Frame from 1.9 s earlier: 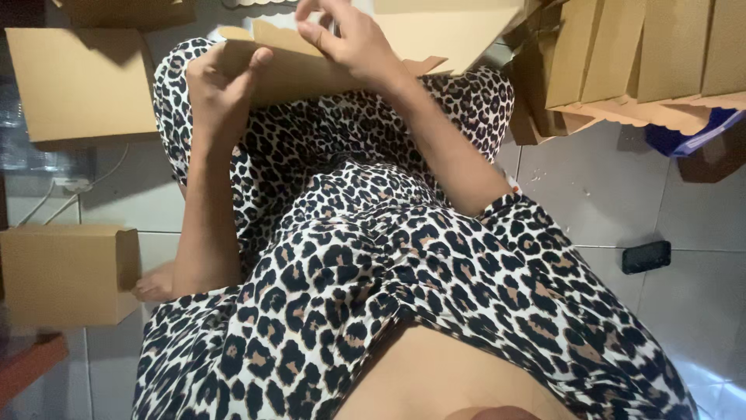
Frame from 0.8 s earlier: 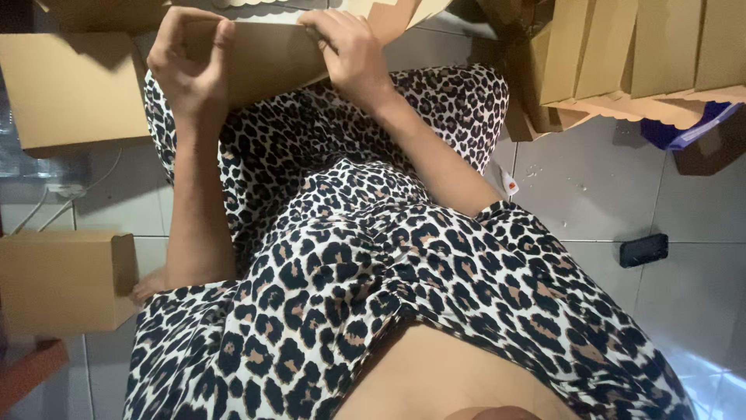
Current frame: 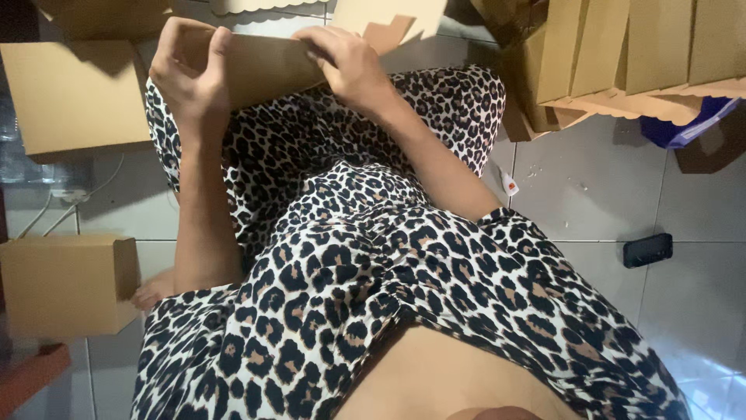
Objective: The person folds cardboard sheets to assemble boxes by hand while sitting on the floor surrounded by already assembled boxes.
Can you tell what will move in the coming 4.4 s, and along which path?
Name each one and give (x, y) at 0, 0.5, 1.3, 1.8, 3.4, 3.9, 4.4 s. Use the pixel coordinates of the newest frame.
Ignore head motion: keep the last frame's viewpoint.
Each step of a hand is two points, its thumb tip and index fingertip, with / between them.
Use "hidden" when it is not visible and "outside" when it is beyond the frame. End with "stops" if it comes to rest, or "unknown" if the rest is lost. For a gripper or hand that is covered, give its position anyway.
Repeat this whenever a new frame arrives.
brown die-cut cardboard box sheet with scalloped edge: (291, 61) (306, 67) (347, 82) (343, 83) (318, 79) (316, 83) (307, 91)
left hand: (221, 32)/(212, 34) (278, 58)/(267, 46) (332, 94)/(315, 98) (321, 91)/(313, 95) (334, 81)/(304, 43) (348, 83)/(306, 24) (337, 69)/(316, 50)
right hand: (318, 54)/(296, 34) (329, 54)/(304, 30) (370, 74)/(367, 67) (365, 95)/(366, 95) (406, 16)/(416, 16) (375, 1)/outside (353, 3)/(366, 8)

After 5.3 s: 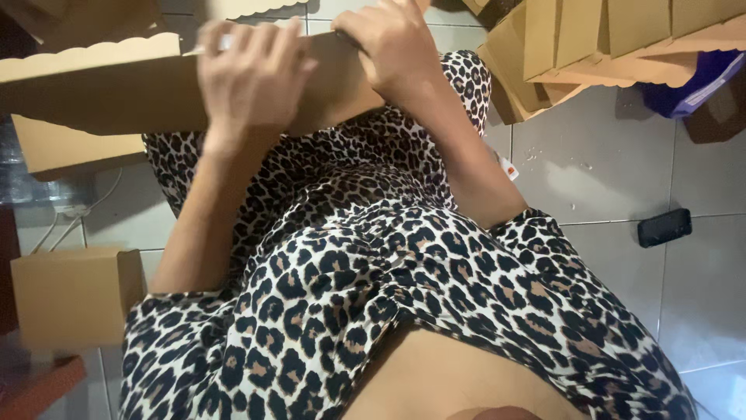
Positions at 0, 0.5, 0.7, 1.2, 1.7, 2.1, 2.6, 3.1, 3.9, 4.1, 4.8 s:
brown die-cut cardboard box sheet with scalloped edge: (286, 89) (291, 93) (293, 105) (279, 100) (285, 105) (291, 107) (291, 60) (334, 11) (337, 64) (337, 67) (328, 63)
left hand: (311, 59)/(290, 50) (281, 62)/(238, 69) (292, 65)/(240, 65) (344, 56)/(312, 49) (337, 74)/(302, 65) (334, 69)/(295, 63) unknown
right hand: (359, 45)/(341, 30) (395, 80)/(409, 50) (393, 31)/outside (384, 66)/(405, 10) (366, 94)/(359, 19) (364, 64)/(401, 60) (392, 60)/(398, 44) (391, 31)/(381, 26) (336, 126)/(334, 111) (336, 123)/(334, 110) (348, 77)/(351, 80)

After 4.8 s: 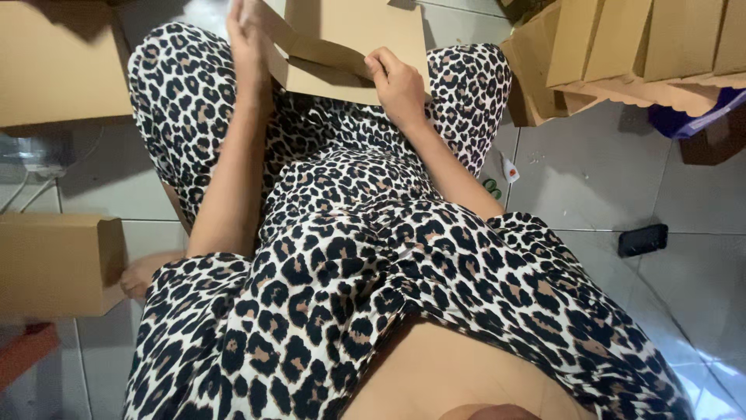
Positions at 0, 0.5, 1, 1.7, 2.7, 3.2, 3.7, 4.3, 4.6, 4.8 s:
brown die-cut cardboard box sheet with scalloped edge: (347, 41) (349, 41) (350, 38) (347, 25) (345, 22) (342, 26) (339, 25) (343, 2) outside outside
left hand: (252, 14)/outside (298, 43)/(250, 4) (290, 36)/(242, 3) (293, 49)/(288, 35) (288, 62)/(265, 34) (340, 83)/(320, 45) (316, 71)/(309, 74) (353, 76)/(338, 30) outside (348, 16)/outside
right hand: (368, 59)/(370, 62) (364, 78)/(362, 74) (345, 94)/(350, 70) (365, 12)/(364, 15) outside (357, 85)/(343, 79) (416, 42)/(418, 31) (411, 10)/outside (383, 48)/(358, 6) (386, 54)/(366, 21)

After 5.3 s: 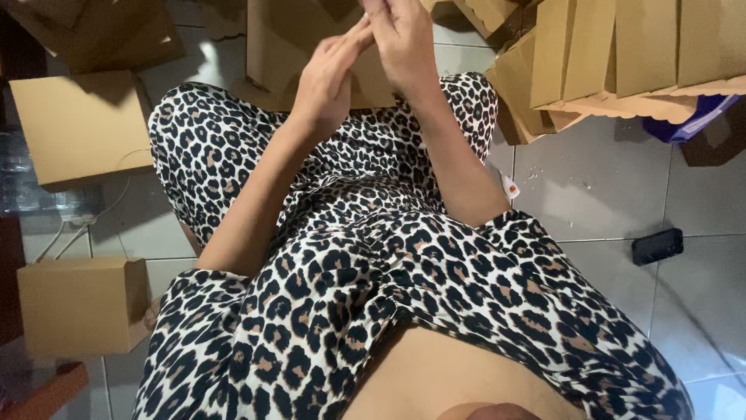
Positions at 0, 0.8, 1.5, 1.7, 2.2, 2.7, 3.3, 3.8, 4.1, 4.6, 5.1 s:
brown die-cut cardboard box sheet with scalloped edge: (338, 29) (334, 39) (353, 40) (324, 46) (303, 46) (267, 49) (293, 50) (317, 54) (315, 56) (337, 49) (354, 46)
left hand: (345, 67)/(373, 24) (359, 67)/(368, 62) (356, 57)/(364, 55) (323, 44)/(332, 48) (312, 67)/(328, 54) (296, 37)/(299, 46) (324, 25)/(323, 11) (295, 14)/outside unknown
right hand: outside/(369, 5) (366, 84)/(368, 53) (362, 75)/(385, 30) (353, 85)/(359, 37) (355, 87)/(339, 28) (337, 81)/(334, 57) (331, 52)/(330, 46) (340, 74)/(342, 80) (352, 84)/(357, 88) (336, 117)/(355, 53) (368, 44)/(372, 42)

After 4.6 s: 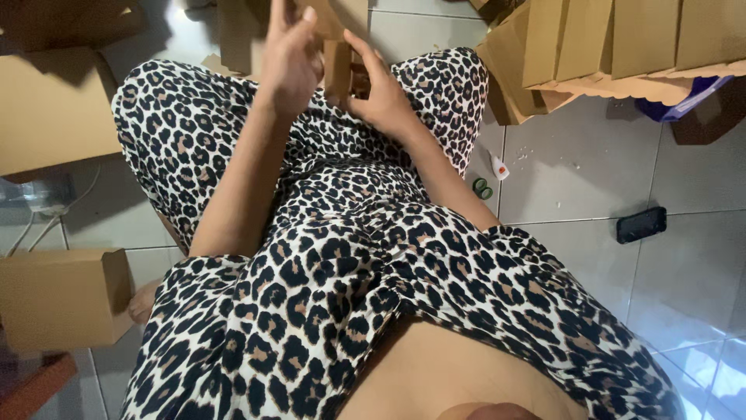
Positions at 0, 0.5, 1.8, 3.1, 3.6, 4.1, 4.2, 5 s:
brown die-cut cardboard box sheet with scalloped edge: (326, 29) (345, 26) (343, 31) (342, 9) outside outside outside outside
left hand: (313, 14)/outside (363, 94)/(345, 45) (334, 28)/(340, 34) (328, 28)/(339, 36) outside outside outside outside
right hand: (326, 104)/(346, 34) (359, 25)/(363, 23) (358, 20)/(369, 21) (350, 43)/(356, 36) (344, 76)/(396, 3) outside outside outside

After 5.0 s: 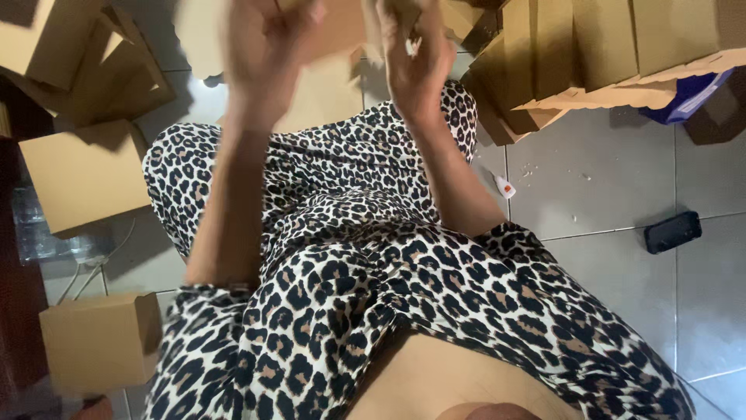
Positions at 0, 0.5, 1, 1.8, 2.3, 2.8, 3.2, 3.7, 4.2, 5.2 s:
brown die-cut cardboard box sheet with scalloped edge: (326, 26) (341, 23) (344, 38) (323, 44) (333, 39) (328, 44) (324, 54) (315, 64) (322, 82) (313, 76)
left hand: (330, 4)/outside (342, 26)/(338, 13) (337, 60)/(329, 57) (337, 75)/(337, 67) (302, 69)/(309, 56) (304, 73)/(304, 58) (268, 54)/(270, 50) (238, 19)/(247, 29) (335, 52)/(361, 28) (350, 83)/(353, 80)
right hand: (388, 15)/(400, 3) (390, 34)/(396, 25) (359, 70)/(363, 65) (347, 68)/(351, 61) (323, 70)/(322, 62) (312, 81)/(311, 73) (321, 117)/(304, 79) (318, 108)/(357, 43) (349, 80)/(369, 39) (362, 84)/(363, 78)

